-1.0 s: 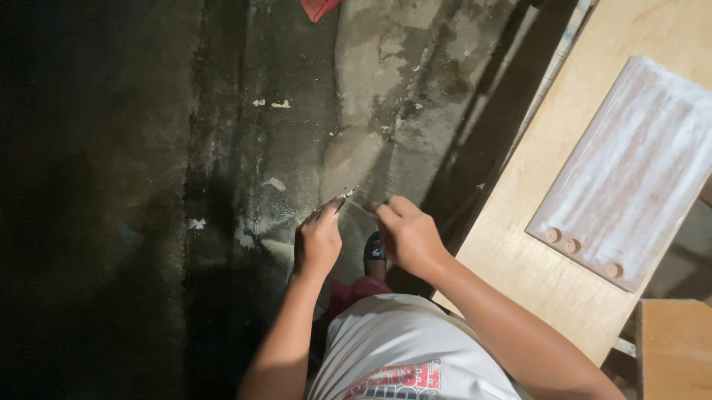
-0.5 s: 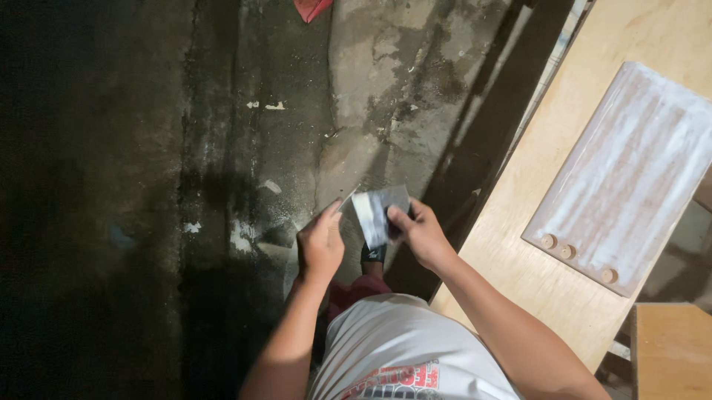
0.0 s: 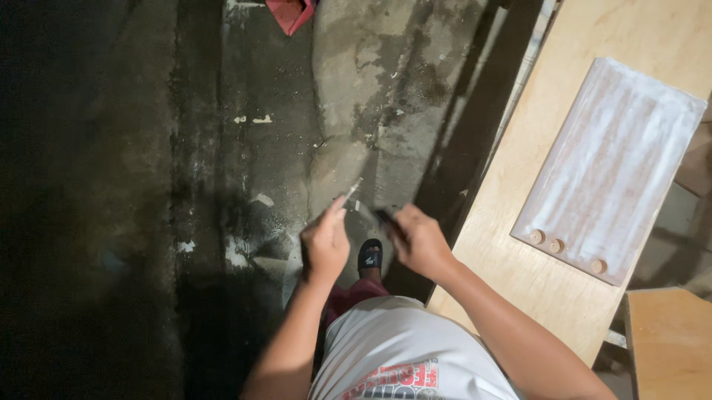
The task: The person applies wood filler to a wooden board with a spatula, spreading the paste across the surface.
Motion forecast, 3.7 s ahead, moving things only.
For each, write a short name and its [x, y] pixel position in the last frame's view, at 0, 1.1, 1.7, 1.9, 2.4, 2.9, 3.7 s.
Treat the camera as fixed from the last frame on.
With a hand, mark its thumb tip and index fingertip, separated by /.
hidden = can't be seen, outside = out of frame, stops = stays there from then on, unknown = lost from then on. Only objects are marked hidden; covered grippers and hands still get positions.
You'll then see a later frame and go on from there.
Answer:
flat metal putty scraper: [349, 193] [415, 221] [403, 229] [393, 213] [360, 200] [332, 226] [306, 218]
flat metal putty scraper: [376, 216] [445, 252] [423, 223] [431, 213] [394, 220] [367, 175] [349, 220]
left hand: [340, 212]/[345, 198] [406, 216]/[404, 217] [389, 214]/[386, 216] [374, 203]/[374, 198] [348, 203]/[354, 200] [323, 235]/[328, 224] [307, 235]/[315, 222]
right hand: [381, 226]/[390, 234] [455, 265]/[438, 239] [437, 248]/[418, 216] [445, 253]/[432, 204] [414, 239]/[382, 210] [370, 165]/[371, 167] [369, 233]/[363, 228]

